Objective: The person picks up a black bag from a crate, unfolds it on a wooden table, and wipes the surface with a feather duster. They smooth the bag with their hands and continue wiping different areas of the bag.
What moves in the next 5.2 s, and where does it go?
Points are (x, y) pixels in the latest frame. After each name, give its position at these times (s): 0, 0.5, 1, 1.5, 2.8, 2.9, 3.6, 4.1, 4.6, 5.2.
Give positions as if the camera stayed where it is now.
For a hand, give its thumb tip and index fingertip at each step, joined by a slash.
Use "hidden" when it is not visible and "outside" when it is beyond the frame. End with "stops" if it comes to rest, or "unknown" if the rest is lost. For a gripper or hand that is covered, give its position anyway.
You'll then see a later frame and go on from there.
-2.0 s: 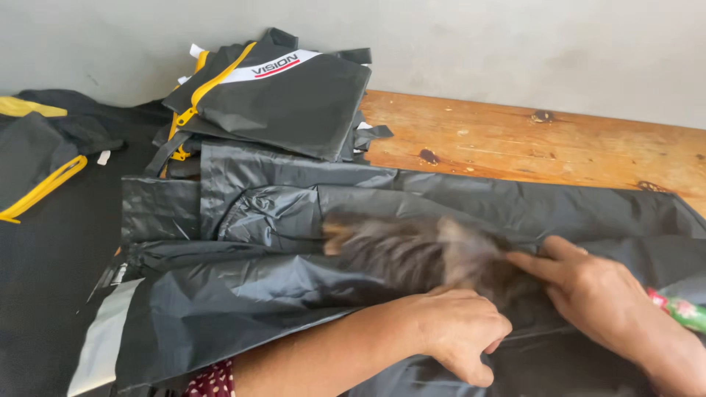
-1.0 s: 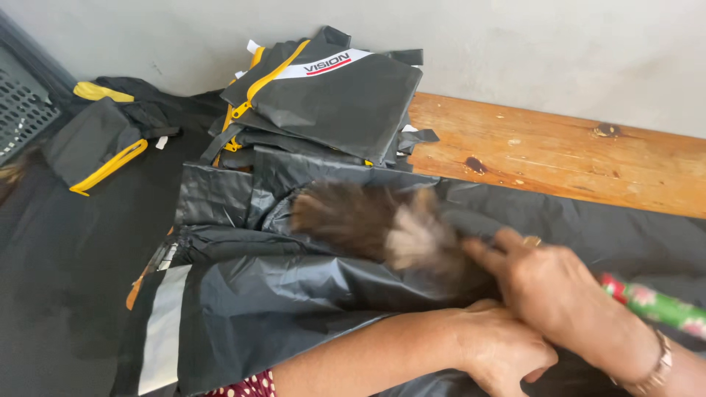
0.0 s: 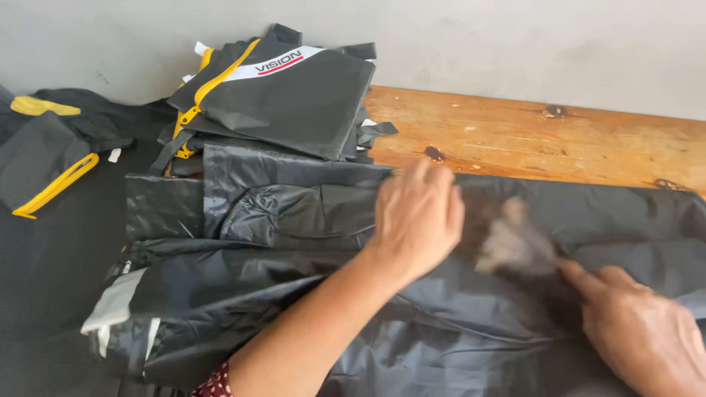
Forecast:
feather duster: (516, 240) (530, 262) (590, 271) (654, 257) (551, 249) (521, 281) (480, 259) (493, 237) (529, 288) (552, 293)
black bag with reflective stripe: (408, 298) (413, 298) (413, 298) (413, 298) (414, 313) (421, 318) (417, 319) (415, 315) (408, 320) (407, 314)
left hand: (461, 197)/(447, 194) (416, 218)/(409, 168) (424, 212)/(408, 169) (431, 206)/(408, 169) (511, 373)/(511, 359) (524, 379)/(533, 357) (517, 380)/(552, 350) (515, 377)/(546, 343) (512, 385)/(547, 351) (496, 369)/(547, 342)
right hand: (593, 313)/(562, 265) (604, 349)/(585, 296) (650, 362)/(637, 313) (679, 351)/(668, 308) (676, 305)/(633, 269) (643, 312)/(579, 278) (574, 294)/(525, 273) (581, 288)/(541, 262) (620, 294)/(572, 275) (645, 305)/(602, 286)

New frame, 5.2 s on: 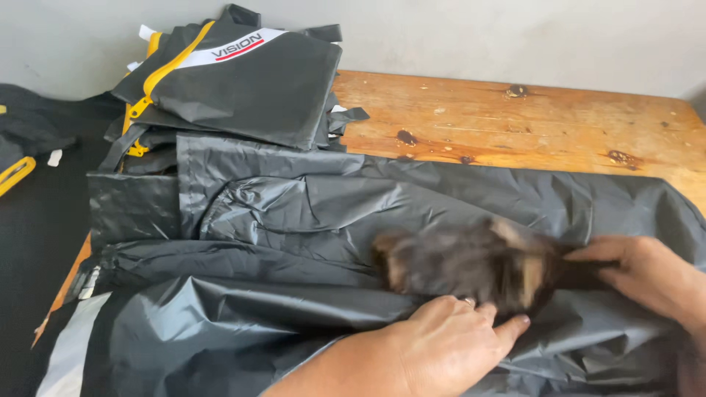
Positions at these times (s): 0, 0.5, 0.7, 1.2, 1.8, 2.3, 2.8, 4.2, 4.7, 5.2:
feather duster: (524, 268) (556, 226) (554, 238) (597, 187) (567, 363) (572, 236) (484, 261) (433, 259) (497, 220) (524, 265)
black bag with reflective stripe: (392, 303) (410, 291) (419, 292) (438, 302) (453, 269) (458, 294) stops
left hand: (481, 347)/(525, 316) (473, 312)/(455, 284) (487, 312)/(458, 281) (496, 311)/(480, 256) (452, 213)/(434, 206) (425, 232)/(421, 193) (412, 300)/(390, 281) (430, 302)/(391, 279) (431, 303)/(404, 247) (396, 273)/(373, 240)
right hand: (605, 271)/(567, 257) (631, 279)/(598, 255) (637, 274)/(605, 252) (671, 251)/(651, 219) outside/(642, 359) (615, 313)/(610, 288) (564, 324)/(545, 294) (514, 291)/(492, 272) (553, 290)/(543, 279) (598, 342)/(573, 301)

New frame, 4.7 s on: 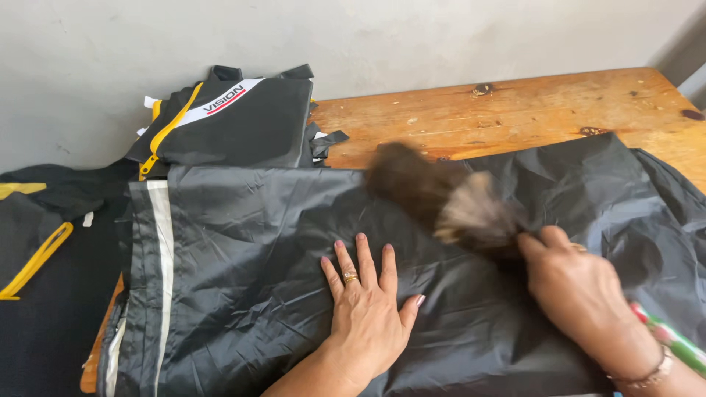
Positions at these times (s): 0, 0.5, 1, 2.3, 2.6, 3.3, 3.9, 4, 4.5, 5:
feather duster: (474, 212) (512, 250) (473, 362) (518, 263) (489, 286) (495, 268) (539, 236) (492, 267) (497, 243) (540, 216)
black bag with reflective stripe: (425, 281) (425, 281) (425, 281) (388, 299) (350, 307) (326, 310) (323, 312) (323, 312) (322, 308) (330, 314)
left hand: (421, 297)/(387, 249) (378, 273)/(358, 247) (366, 245)/(334, 228) (452, 306)/(410, 250) (420, 323)/(385, 272) (447, 266)/(420, 235) (441, 268)/(415, 222) (438, 272)/(411, 243) (436, 247)/(413, 207) (414, 261)/(381, 227)
right hand: (536, 268)/(526, 260) (596, 314)/(564, 277) (575, 359)/(526, 332) (586, 335)/(562, 296) (566, 359)/(541, 311) (572, 337)/(551, 294) (591, 317)/(572, 276) (574, 331)/(553, 285) (562, 311)/(543, 269) (588, 289)/(571, 242)

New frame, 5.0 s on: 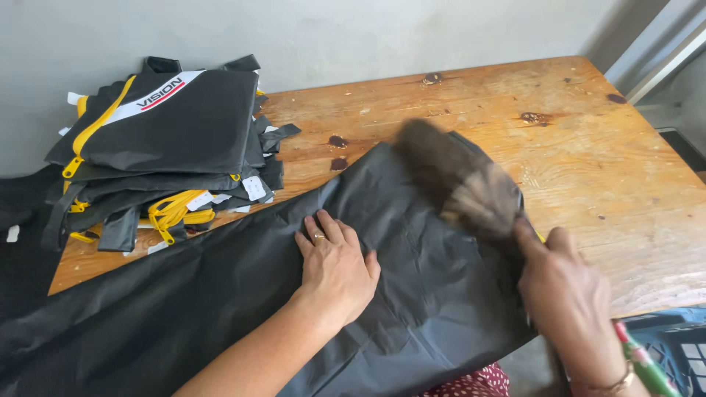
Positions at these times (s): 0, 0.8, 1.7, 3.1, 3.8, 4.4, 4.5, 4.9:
feather duster: (482, 201) (419, 224) (428, 148) (363, 149) stops
black bag with reflective stripe: (287, 314) (303, 302) (303, 296) (350, 288) (348, 286) (361, 293) (362, 292) (366, 293)
left hand: (370, 253)/(336, 222) (396, 236)/(395, 215) (351, 202)/(326, 183) (415, 194)/(391, 191) (387, 204)/(370, 209) (379, 216)/(357, 216) (378, 217)/(356, 214) (383, 213)/(360, 213)
right hand: (529, 266)/(512, 223) (495, 279)/(464, 231) (500, 195)/(474, 158) (413, 279)/(425, 220) (521, 204)/(537, 190) (490, 230)/(525, 175) (430, 285)/(445, 215) (456, 251)/(470, 197)

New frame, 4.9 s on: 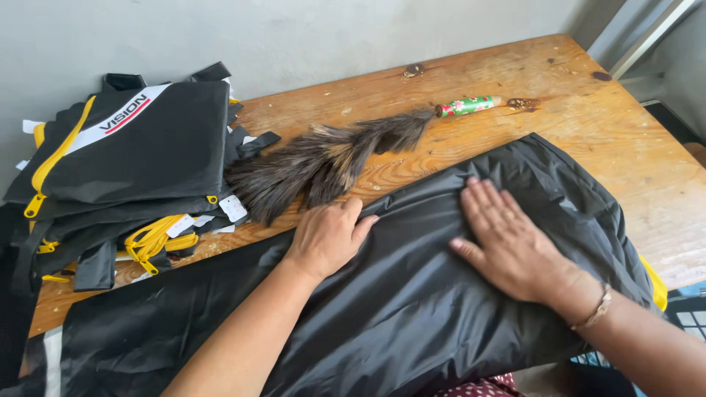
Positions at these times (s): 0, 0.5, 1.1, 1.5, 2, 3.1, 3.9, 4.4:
black bag with reflective stripe: (364, 303) (369, 306) (371, 305) (380, 300) (380, 300) (419, 290) (482, 279) (476, 283)
left hand: (375, 217)/(351, 219) (369, 218)/(353, 215) (373, 222)/(352, 217) (371, 209)/(363, 198) (401, 241)/(368, 204) (419, 285)/(385, 237) (389, 279)/(364, 231) (415, 275)/(393, 224)
right hand: (452, 250)/(462, 194) (374, 282)/(370, 225) (382, 278)/(388, 215) (434, 217)/(452, 168) (435, 217)/(453, 169) (456, 238)/(460, 185) (408, 291)/(398, 233) (429, 277)/(421, 227)

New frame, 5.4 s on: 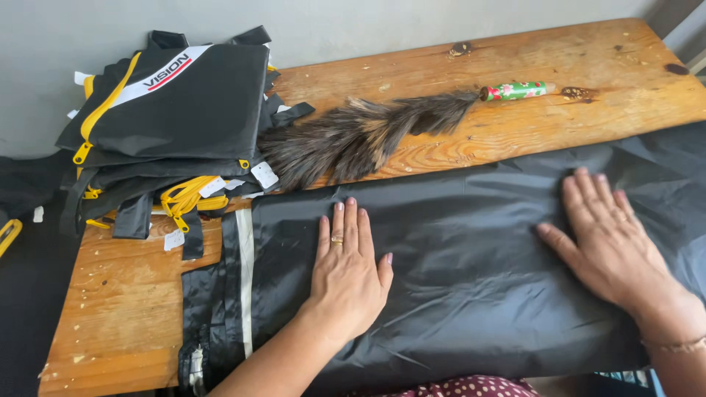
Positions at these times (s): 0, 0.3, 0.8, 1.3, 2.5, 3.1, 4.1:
black bag with reflective stripe: (507, 270) (507, 270) (507, 270) (507, 270) (488, 274) (453, 220) (447, 218)
left hand: (390, 256)/(364, 210) (441, 307)/(423, 247) (428, 280)/(401, 226) (429, 276)/(401, 225) (459, 305)/(435, 241) (429, 238)/(398, 190) (425, 255)/(396, 204)
right hand: (539, 236)/(565, 184) (462, 304)/(460, 245) (459, 316)/(452, 242) (477, 299)/(462, 253) (491, 210)/(495, 202) (420, 135)/(422, 118) (452, 233)/(468, 174)

